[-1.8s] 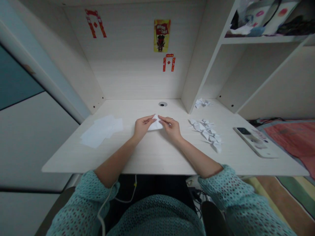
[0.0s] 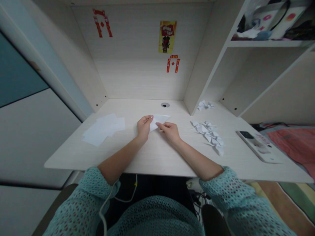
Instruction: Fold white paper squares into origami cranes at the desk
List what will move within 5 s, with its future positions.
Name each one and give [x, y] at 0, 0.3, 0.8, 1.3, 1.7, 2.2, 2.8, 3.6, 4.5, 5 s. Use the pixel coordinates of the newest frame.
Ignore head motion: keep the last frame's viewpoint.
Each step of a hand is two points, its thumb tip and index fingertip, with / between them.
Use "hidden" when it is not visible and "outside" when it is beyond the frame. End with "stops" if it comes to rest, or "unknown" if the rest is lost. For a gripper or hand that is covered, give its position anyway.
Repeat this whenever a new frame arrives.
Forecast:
white paper square: [157, 121] [146, 115] [160, 121] [161, 117] [160, 118] [160, 117] [161, 118] [161, 117] [161, 117] [158, 120]
left hand: [154, 117]/[153, 118] [141, 110]/[142, 112] [154, 117]/[153, 119] [162, 121]/[159, 119] [162, 123]/[160, 127] [161, 122]/[159, 125] [161, 122]/[160, 125] [158, 121]/[151, 111] [154, 117]/[155, 118] [150, 116]/[151, 116]
right hand: [158, 123]/[159, 129] [159, 125]/[159, 126] [158, 125]/[160, 130] [162, 122]/[162, 127] [164, 119]/[165, 125] [171, 115]/[171, 119] [177, 113]/[172, 118] [163, 122]/[163, 125] [158, 125]/[158, 129] [156, 126]/[157, 131]

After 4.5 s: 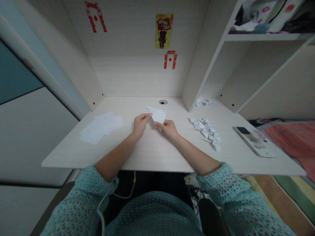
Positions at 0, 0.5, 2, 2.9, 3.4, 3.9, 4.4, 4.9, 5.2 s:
white paper square: [158, 115] [155, 117] [153, 120] [157, 117] [154, 119] [155, 118] stops
left hand: [151, 115]/[152, 116] [148, 113]/[148, 113] [139, 110]/[140, 114] [154, 116]/[154, 121] [153, 117]/[151, 119] [152, 117]/[149, 114] [159, 121]/[160, 116] [159, 122]/[159, 115] [153, 114]/[153, 116]
right hand: [155, 122]/[155, 127] [153, 124]/[155, 128] [152, 127]/[153, 131] [160, 118]/[158, 126] [162, 116]/[161, 118] [161, 117]/[161, 119] [158, 121]/[159, 122] [160, 119]/[160, 121] [161, 117]/[162, 120]

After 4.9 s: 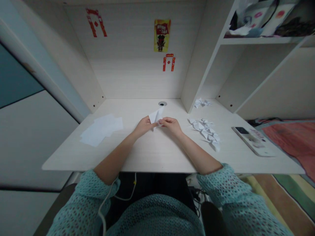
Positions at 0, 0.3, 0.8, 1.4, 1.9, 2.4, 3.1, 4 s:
left hand: [159, 123]/[159, 117] [153, 116]/[153, 118] [149, 115]/[149, 116] [146, 112]/[148, 114] [151, 118]/[153, 118] [158, 120]/[150, 108] [157, 121]/[156, 113] [157, 120]/[158, 116]
right hand: [159, 121]/[160, 122] [161, 118]/[162, 121] [167, 116]/[166, 118] [162, 128]/[157, 115] [164, 117]/[162, 119] [165, 117]/[167, 115] [161, 120]/[164, 114] [164, 117]/[163, 114]

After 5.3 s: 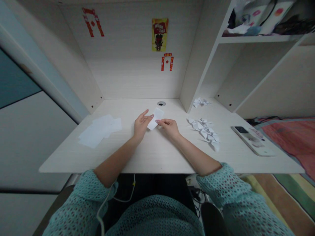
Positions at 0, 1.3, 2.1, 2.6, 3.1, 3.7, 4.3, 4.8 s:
left hand: [153, 117]/[149, 110] [158, 122]/[155, 124] [151, 116]/[152, 120] [146, 114]/[146, 118] [144, 114]/[145, 120] [148, 114]/[149, 118] [159, 123]/[159, 120] [151, 118]/[151, 121]
right hand: [157, 121]/[157, 124] [164, 115]/[163, 115] [154, 124]/[155, 126] [153, 126]/[154, 129] [153, 127]/[154, 129] [156, 123]/[155, 125] [157, 122]/[158, 124] [165, 116]/[165, 119]

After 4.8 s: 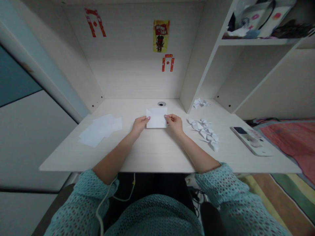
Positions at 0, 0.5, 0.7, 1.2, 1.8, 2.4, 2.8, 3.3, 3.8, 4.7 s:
left hand: [152, 118]/[152, 121] [148, 117]/[149, 115] [147, 117]/[148, 116] [149, 121]/[151, 117] [152, 116]/[151, 110] [156, 120]/[155, 116] stops
right hand: [165, 116]/[165, 119] [166, 119]/[160, 116] [162, 122]/[159, 116] [165, 115]/[165, 119] [161, 119]/[165, 116] [161, 119]/[161, 114] [161, 119]/[161, 113] [160, 120]/[161, 113] [157, 121]/[157, 120] [157, 121]/[159, 126]

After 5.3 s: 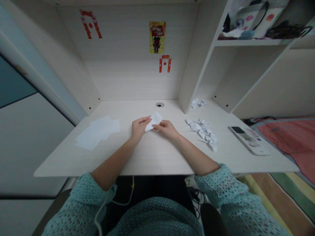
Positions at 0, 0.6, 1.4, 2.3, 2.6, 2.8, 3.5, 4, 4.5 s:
white paper square: [154, 121] [155, 118] [138, 112] [156, 116] [155, 115] [155, 117] [158, 115] [153, 119] [153, 121]
left hand: [151, 119]/[151, 117] [155, 121]/[155, 121] [141, 115]/[139, 115] [155, 122]/[155, 122] [152, 120]/[154, 123] [149, 118]/[149, 120] [151, 117]/[153, 120] [149, 118]/[150, 124] [151, 121]/[151, 122]
right hand: [153, 126]/[155, 129] [157, 122]/[156, 126] [175, 111]/[173, 113] [157, 121]/[157, 125] [156, 122]/[155, 125] [154, 123]/[154, 126] [158, 121]/[157, 125] [168, 114]/[162, 115] [156, 122]/[156, 124]

